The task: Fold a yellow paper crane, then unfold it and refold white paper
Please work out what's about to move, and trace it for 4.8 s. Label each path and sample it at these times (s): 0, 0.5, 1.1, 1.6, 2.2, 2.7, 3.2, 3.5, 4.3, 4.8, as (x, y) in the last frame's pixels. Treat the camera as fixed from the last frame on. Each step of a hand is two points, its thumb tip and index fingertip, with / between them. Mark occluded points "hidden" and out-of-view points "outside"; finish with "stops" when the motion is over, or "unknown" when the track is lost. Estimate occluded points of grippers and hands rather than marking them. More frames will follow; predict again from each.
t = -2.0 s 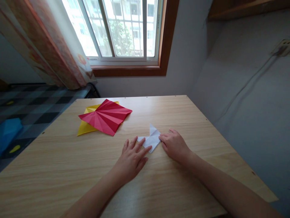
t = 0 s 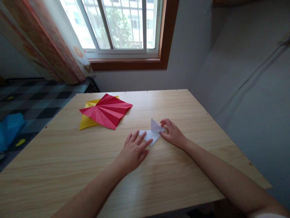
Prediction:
right hand: (162, 132)/(159, 124) (162, 131)/(157, 131) (163, 135)/(154, 132) (159, 137)/(154, 134) (158, 138)/(153, 133) (158, 138)/(154, 133) (159, 136)/(154, 133) (161, 135)/(153, 134) (163, 134)/(154, 132) (161, 134)/(154, 134)

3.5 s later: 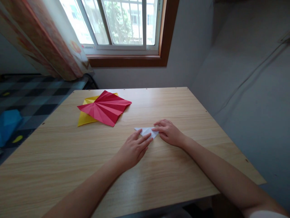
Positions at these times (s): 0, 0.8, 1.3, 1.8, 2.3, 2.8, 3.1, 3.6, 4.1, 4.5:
white folded paper: (148, 131) (149, 131) (148, 130) (149, 129) (149, 129) (149, 129) (149, 129) (150, 129) (150, 124) (144, 126)
left hand: (146, 148)/(153, 140) (148, 150)/(154, 143) (147, 150)/(153, 141) (147, 149)/(153, 141) (147, 150)/(153, 141) (147, 149)/(153, 141) (147, 149)/(153, 140) (146, 149)/(153, 142) (143, 142)/(149, 138) (145, 136)/(143, 125)
right hand: (160, 132)/(152, 131) (162, 131)/(152, 129) (160, 132)/(153, 132) (164, 129)/(159, 131) (164, 128)/(160, 130) (166, 127)/(160, 129) (159, 127)/(157, 125) (159, 127)/(160, 130) (159, 126)/(161, 127) (156, 132)/(157, 132)

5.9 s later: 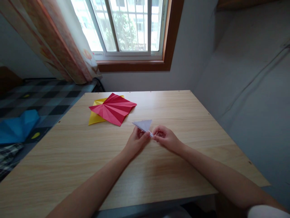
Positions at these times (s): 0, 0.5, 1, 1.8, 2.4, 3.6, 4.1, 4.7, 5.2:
white folded paper: (145, 126) (145, 125) (147, 126) (154, 133) (154, 134) (151, 133) (150, 131) (148, 134) (148, 135)
left hand: (151, 132)/(147, 129) (151, 132)/(147, 129) (152, 133)/(148, 126) (155, 139)/(149, 123) (152, 140)/(148, 122) (152, 137)/(145, 120) (152, 137)/(146, 125) (146, 138)/(144, 121) (149, 136)/(142, 120)
right hand: (151, 138)/(154, 136) (152, 136)/(154, 135) (155, 133)/(154, 125) (159, 131)/(154, 125) (160, 131)/(154, 128) (157, 133)/(152, 126) (158, 135)/(151, 127) (157, 135)/(151, 129) (158, 134)/(151, 131)

